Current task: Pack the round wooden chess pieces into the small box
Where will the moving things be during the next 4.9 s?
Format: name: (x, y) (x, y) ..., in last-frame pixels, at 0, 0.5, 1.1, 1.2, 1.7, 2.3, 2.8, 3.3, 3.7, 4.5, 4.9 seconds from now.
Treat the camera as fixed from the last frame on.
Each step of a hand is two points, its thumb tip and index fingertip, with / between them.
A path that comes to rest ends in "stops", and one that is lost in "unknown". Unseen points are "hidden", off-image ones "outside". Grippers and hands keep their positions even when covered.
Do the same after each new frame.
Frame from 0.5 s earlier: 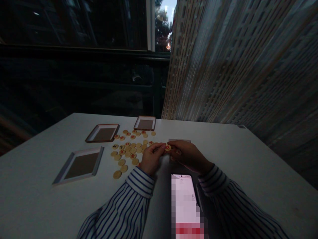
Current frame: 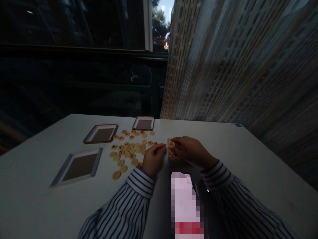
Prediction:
round wooden chess piece with red character: (171, 145) (182, 137) (178, 140) (178, 140) (176, 144) stops
left hand: (167, 148)/(167, 146) (171, 155)/(171, 149) stops
right hand: (173, 147)/(170, 142) (185, 141)/(181, 135) (181, 142)/(178, 137) (180, 142)/(178, 138) (178, 145)/(176, 142) (178, 146)/(176, 144) stops

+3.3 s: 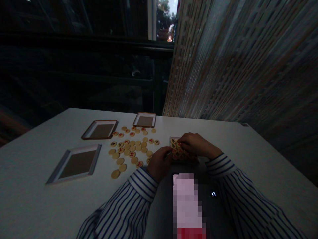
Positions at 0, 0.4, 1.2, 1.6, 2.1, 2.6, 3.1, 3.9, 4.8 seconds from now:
left hand: (171, 155)/(174, 149) (171, 155)/(174, 149) (171, 155)/(173, 150) (171, 155)/(174, 149) (172, 156)/(173, 149) (174, 163)/(174, 149) (173, 162)/(174, 150) (173, 161)/(174, 150) (181, 160)/(183, 156)
right hand: (181, 144)/(177, 143) (181, 145)/(178, 143) (182, 146)/(178, 144) (182, 146)/(179, 144) (185, 140)/(182, 138) (190, 139)/(187, 138) (190, 140)/(187, 141) (190, 140)/(187, 140) (187, 136)/(184, 133)

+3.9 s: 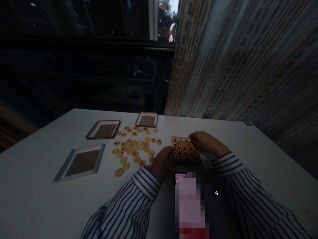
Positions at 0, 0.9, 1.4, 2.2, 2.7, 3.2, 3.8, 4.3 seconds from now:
left hand: (176, 161)/(177, 149) (183, 159)/(185, 155) (179, 157)/(180, 154) (177, 162)/(176, 163) (180, 174)/(179, 175) (169, 180)/(169, 179) (125, 136)/(126, 137) (120, 137)/(121, 132)
right hand: (193, 139)/(189, 140) (189, 135)/(186, 132) (186, 146)/(184, 144) (185, 159)/(187, 163) (187, 157)/(188, 160) (185, 158)/(185, 159) (175, 151)/(174, 151) (148, 135)/(148, 134)

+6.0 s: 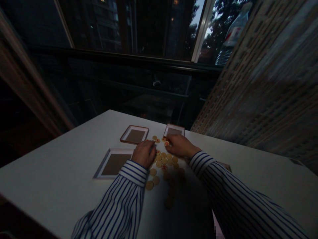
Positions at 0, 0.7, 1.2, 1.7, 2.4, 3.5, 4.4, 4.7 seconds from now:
round wooden chess piece with red character: (167, 143) (174, 143) (183, 146) (196, 149) (209, 160) (214, 168) (211, 169) (211, 168)
left hand: (154, 148)/(156, 143) (156, 148)/(157, 143) (160, 148)/(160, 143) (174, 155)/(173, 148) (202, 160)/(200, 157) (212, 168)/(211, 166) (210, 166)/(206, 164) (211, 166)/(207, 164)
right hand: (167, 146)/(168, 143) (175, 146)/(174, 141) (186, 150)/(185, 144) (198, 154)/(196, 148) (211, 165)/(209, 156) (216, 169)/(213, 168) stops

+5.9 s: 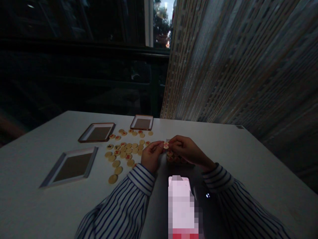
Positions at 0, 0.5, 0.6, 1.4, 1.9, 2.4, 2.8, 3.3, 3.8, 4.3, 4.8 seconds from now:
round wooden chess piece with red character: (166, 145) (167, 146) (167, 146) (167, 146) (169, 139) (170, 145) stops
right hand: (169, 145)/(169, 146) (168, 146)/(168, 146) (169, 146)/(168, 146) (168, 150)/(164, 145) (172, 141)/(168, 137) (171, 146)/(170, 143) (171, 147)/(169, 144) (171, 147)/(169, 144) stops

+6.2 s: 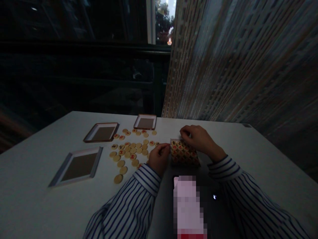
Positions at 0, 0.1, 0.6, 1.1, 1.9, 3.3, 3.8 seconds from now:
left hand: (169, 147)/(171, 146) (170, 147)/(171, 147) (170, 146)/(170, 145) (142, 132)/(142, 130) (121, 137)/(122, 133) (123, 133)/(122, 128) (128, 135)/(127, 126)
right hand: (183, 133)/(181, 133) (182, 133)/(181, 134) (181, 135)/(179, 135) (178, 136)/(176, 136) (142, 131)/(143, 134) (141, 131)/(141, 133) (153, 132)/(150, 133)

